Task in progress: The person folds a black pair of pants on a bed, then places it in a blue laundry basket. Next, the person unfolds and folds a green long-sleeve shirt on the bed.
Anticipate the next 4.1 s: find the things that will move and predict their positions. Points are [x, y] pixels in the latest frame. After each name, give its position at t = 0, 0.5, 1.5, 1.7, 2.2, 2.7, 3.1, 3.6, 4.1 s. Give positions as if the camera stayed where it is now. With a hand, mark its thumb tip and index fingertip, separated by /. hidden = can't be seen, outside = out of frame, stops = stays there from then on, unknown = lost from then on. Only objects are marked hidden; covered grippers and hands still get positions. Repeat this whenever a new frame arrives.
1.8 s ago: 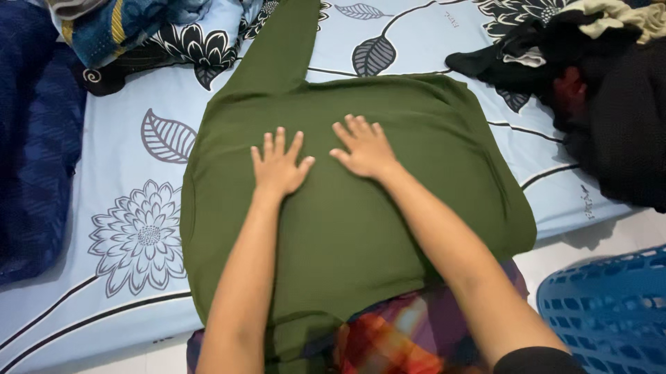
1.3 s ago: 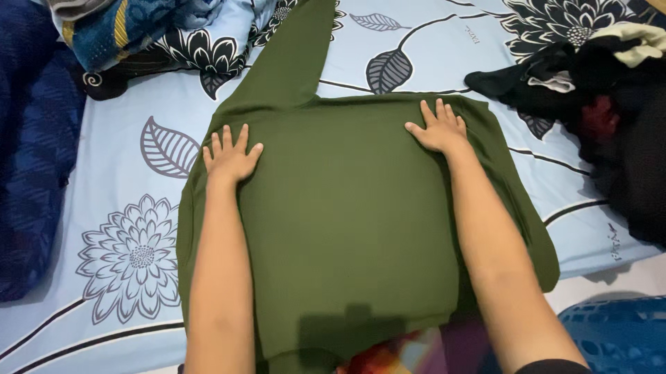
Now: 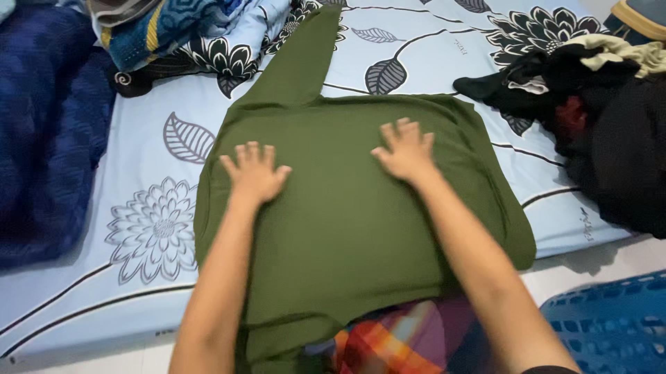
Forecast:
green long-sleeve shirt: [349, 203] [349, 203] [349, 200] [355, 194] [353, 195] [342, 156] [335, 150] [338, 146] [342, 147]
left hand: [286, 169]/[268, 145] [295, 233]/[283, 199] [265, 334]/[246, 320] [268, 336]/[264, 322] [225, 335]/[231, 314] [214, 135]/[226, 130] [208, 138]/[218, 143] [213, 197]/[211, 192] [213, 203]/[214, 208]
right hand: [376, 152]/[387, 124] [391, 210]/[404, 175] [503, 259]/[530, 247] [516, 259]/[516, 248] [552, 216]/[540, 209] [532, 126]/[519, 128] [492, 126]/[478, 126] [517, 148]/[512, 148] [490, 147]/[489, 146]

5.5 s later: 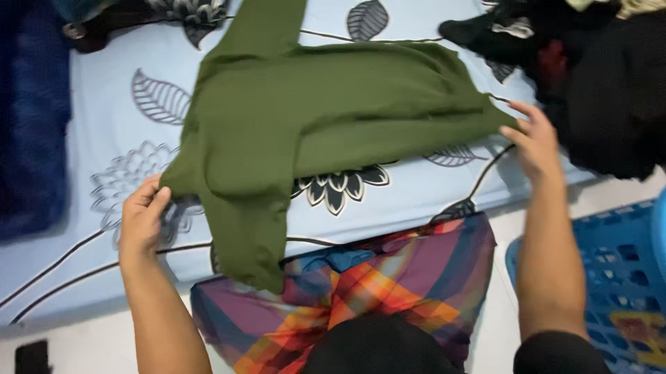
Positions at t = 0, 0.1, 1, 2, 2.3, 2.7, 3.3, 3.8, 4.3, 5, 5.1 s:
green long-sleeve shirt: [328, 119] [324, 125] [334, 128] [332, 140] [335, 134] [309, 127] [306, 125] [306, 135] [309, 158] stops
left hand: [171, 191]/[173, 183] [172, 210]/[169, 201] [178, 203]/[174, 198] [226, 55]/[215, 62] [211, 51]/[203, 53] [170, 61]/[160, 63] [182, 213]/[172, 217] [171, 224]/[158, 233] [167, 257]/[156, 265] [277, 189]/[262, 166] [280, 187]/[265, 162]
right hand: [503, 135]/[512, 107] [505, 148]/[510, 122] [523, 171]/[543, 144] [487, 130]/[493, 141] [491, 121]/[497, 133] [457, 103]/[463, 113] [477, 118]/[483, 122] [478, 132]/[487, 138] [490, 165]/[500, 171] [428, 77]/[429, 74] [433, 67]/[432, 66]

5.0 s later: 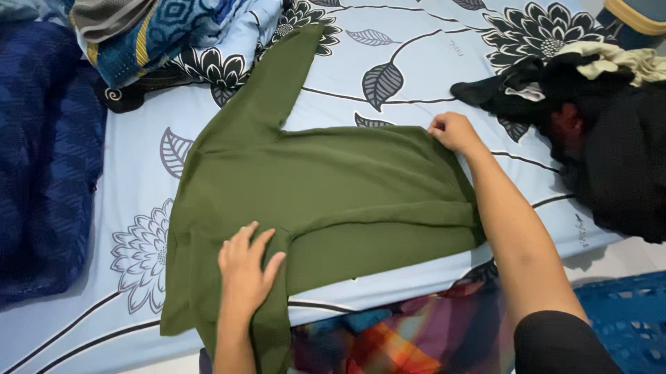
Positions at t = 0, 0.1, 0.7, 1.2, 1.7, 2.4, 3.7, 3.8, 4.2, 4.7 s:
green long-sleeve shirt: [317, 213] [316, 212] [312, 207] [313, 209] [314, 207] [330, 205] [317, 197] [326, 195] [324, 185] [329, 189]
left hand: [282, 254]/[268, 230] [285, 250]/[271, 225] [284, 249]/[270, 224] [257, 263]/[249, 247] [261, 373]/[229, 366] [279, 243]/[275, 232] [173, 313]/[169, 305] [168, 309]/[163, 302] [159, 316]/[156, 311] [131, 342]/[121, 321]
right hand: [432, 132]/[433, 129] [436, 122]/[435, 121] [434, 109]/[435, 106] [471, 174]/[470, 164] [460, 180]/[456, 170] [459, 180]/[458, 174] [490, 206]/[490, 183] [499, 207]/[499, 185] [512, 205]/[510, 182] [496, 215]/[494, 200]

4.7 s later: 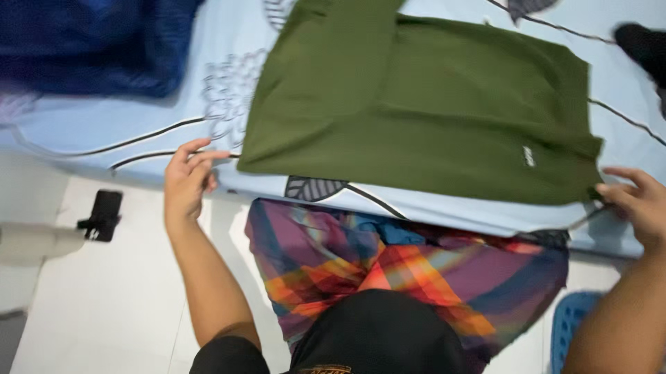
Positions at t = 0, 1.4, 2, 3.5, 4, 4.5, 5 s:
green long-sleeve shirt: [416, 104] [417, 103] [412, 111] [385, 99] [387, 100] [402, 96] [395, 105]
left hand: [211, 162]/[207, 142] [235, 165]/[228, 145] [247, 150]/[240, 130] [231, 171]/[222, 138] [232, 165]/[220, 144] [275, 145]/[272, 131] [307, 151]/[287, 109]
right hand: [598, 194]/[605, 178] [626, 199]/[643, 175] [581, 186]/[592, 173] [274, 80]/[272, 76] [269, 69]/[268, 66] [272, 73]/[269, 70] [258, 120]/[249, 89]

